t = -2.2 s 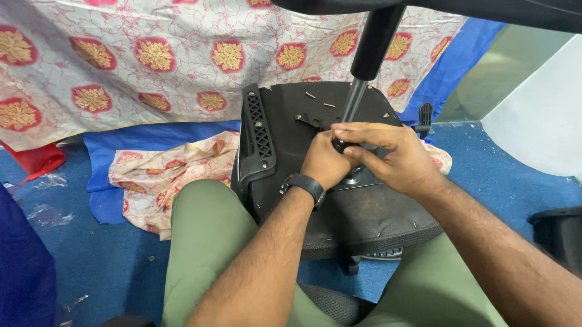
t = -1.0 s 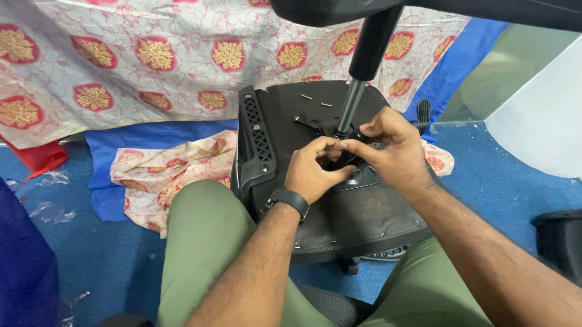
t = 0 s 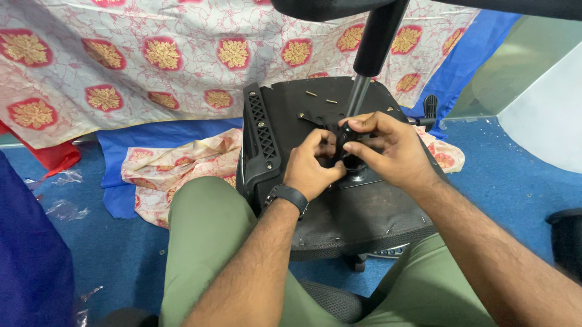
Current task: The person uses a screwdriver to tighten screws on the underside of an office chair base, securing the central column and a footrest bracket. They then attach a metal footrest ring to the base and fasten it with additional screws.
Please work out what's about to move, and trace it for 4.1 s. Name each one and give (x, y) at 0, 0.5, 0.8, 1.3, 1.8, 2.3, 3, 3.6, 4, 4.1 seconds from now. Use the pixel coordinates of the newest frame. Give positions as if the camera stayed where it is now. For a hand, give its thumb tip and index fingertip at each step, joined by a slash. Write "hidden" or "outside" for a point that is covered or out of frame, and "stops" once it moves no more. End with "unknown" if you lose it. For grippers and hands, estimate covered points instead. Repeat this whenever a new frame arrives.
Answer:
black-handled screwdriver: (343, 145) (348, 145) (348, 147) (345, 157) (341, 156) (344, 147) (356, 150) (355, 149) (344, 148) (340, 149)
left hand: (343, 165)/(334, 143) (350, 166)/(341, 142) (357, 167)/(345, 151) (360, 177)/(346, 149) (347, 166)/(339, 158) (353, 161)/(341, 146) (356, 168)/(354, 147) (361, 172)/(345, 153) (353, 173)/(335, 164) (353, 172)/(329, 169)
right hand: (351, 149)/(357, 134) (358, 148)/(365, 136) (342, 150)/(369, 137) (343, 145)/(372, 137) (336, 146)/(362, 137) (350, 144)/(352, 131) (367, 153)/(361, 125) (344, 148)/(372, 133) (349, 152)/(344, 129) (348, 157)/(340, 134)

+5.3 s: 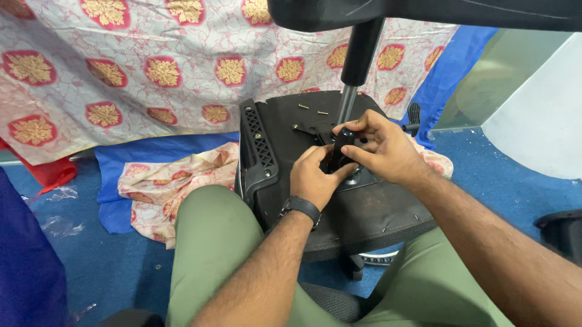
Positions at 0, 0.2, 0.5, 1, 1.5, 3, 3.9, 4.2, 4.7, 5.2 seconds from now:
black-handled screwdriver: (339, 152) (341, 150) (339, 155) (342, 152) (341, 153) (412, 179) (375, 235) (370, 235) (365, 230) (372, 237)
black office chair seat with column and base: (356, 208) (356, 208) (356, 208) (356, 208) (356, 208) (345, 197) (319, 195) (315, 195) (302, 185) (302, 185)
brass screw: hidden hidden hidden hidden hidden (299, 179) (281, 165) (302, 171) (345, 183) hidden
left hand: (355, 167)/(338, 150) (350, 161)/(335, 154) (350, 162)/(345, 150) (343, 167)/(342, 154) (352, 163)/(339, 151) (309, 202)/(291, 147) (284, 172)/(281, 155) (281, 169)/(279, 164) (344, 187)/(340, 181) (352, 196)/(355, 177)
right hand: (347, 150)/(352, 133) (347, 154)/(356, 136) (339, 150)/(362, 139) (338, 152)/(356, 133) (347, 156)/(349, 135) (429, 141)/(433, 135) (366, 203)/(363, 191) (363, 204)/(363, 189) (361, 193)/(359, 192) (355, 193)/(356, 194)

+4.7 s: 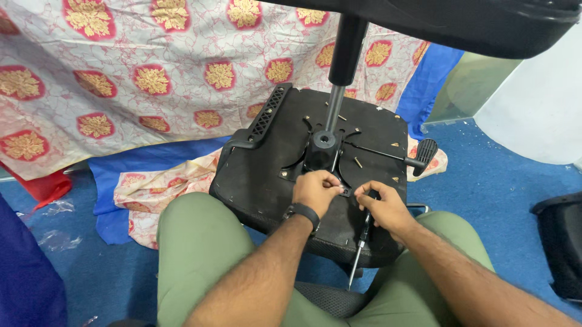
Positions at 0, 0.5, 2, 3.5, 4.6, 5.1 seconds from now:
black-handled screwdriver: (364, 233) (371, 240) (371, 233) (391, 162) (372, 160) (371, 164)
left hand: (341, 191)/(337, 185) (349, 200)/(352, 180) (346, 201)/(347, 190) stops
right hand: (358, 196)/(356, 195) (352, 197)/(353, 197) (350, 192)/(356, 193) (395, 153)/(427, 129) (384, 154)/(396, 135) (378, 149)/(399, 146)

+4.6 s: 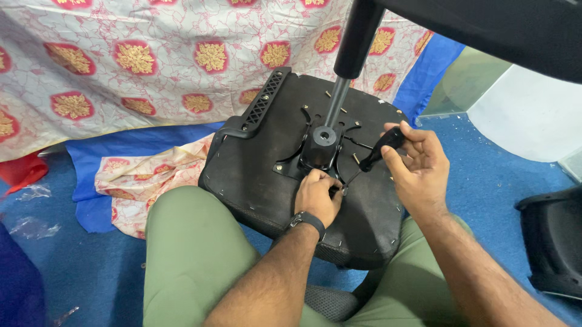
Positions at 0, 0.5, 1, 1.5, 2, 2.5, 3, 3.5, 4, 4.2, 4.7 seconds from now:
black-handled screwdriver: (373, 158) (371, 162) (370, 158) (373, 158) (369, 159) (369, 156) (379, 168) (374, 175) (378, 171) (379, 170) (392, 173)
black office chair seat with column and base: (292, 191) (292, 191) (292, 191) (292, 191) (292, 191) (292, 191) (292, 191) (292, 191) (308, 195) (311, 197) (328, 198)
left hand: (341, 195)/(340, 189) (342, 198)/(340, 188) (341, 198)/(339, 188) (341, 197)/(339, 189) (341, 199)/(339, 189) (341, 199)/(340, 188) (340, 197)/(339, 188) (339, 197)/(338, 188) (309, 172)/(279, 140) (319, 186)/(300, 149) (333, 188)/(304, 157)
right hand: (386, 152)/(400, 132) (379, 147)/(402, 144) (383, 149)/(398, 142) (382, 141)/(403, 141) (377, 143)/(396, 139) (383, 146)/(398, 142) (392, 157)/(399, 141) (381, 172)/(387, 170) (392, 178)/(388, 168) (392, 177)/(386, 166) (407, 179)/(391, 170)

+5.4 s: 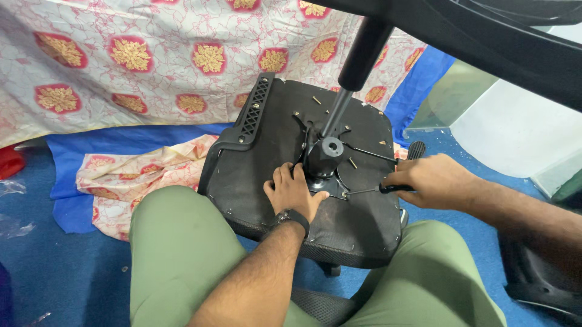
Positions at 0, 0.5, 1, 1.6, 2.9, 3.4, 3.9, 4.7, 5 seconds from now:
right hand: (400, 197)/(384, 184) (393, 197)/(398, 201) (401, 198)/(382, 188) (405, 199)/(381, 188) (395, 203)/(390, 189) (388, 197)/(383, 187) (407, 201)/(388, 189) (399, 200)/(389, 190) (392, 212)/(392, 198)

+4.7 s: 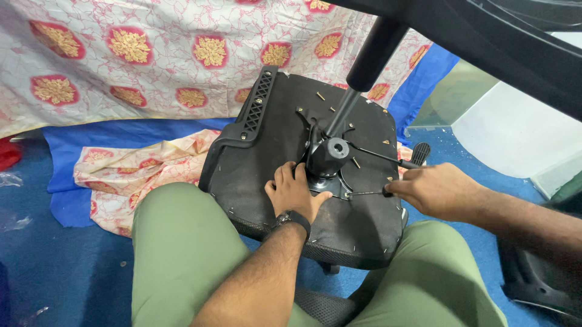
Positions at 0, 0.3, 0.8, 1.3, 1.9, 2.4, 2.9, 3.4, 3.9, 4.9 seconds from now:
right hand: (400, 198)/(390, 189) (392, 211)/(393, 197) (394, 188)/(394, 194) (404, 193)/(380, 187) (399, 206)/(385, 187) (394, 197)/(391, 196) (413, 196)/(388, 187) (408, 211)/(393, 193) (395, 192)/(394, 194) (400, 215)/(381, 190)

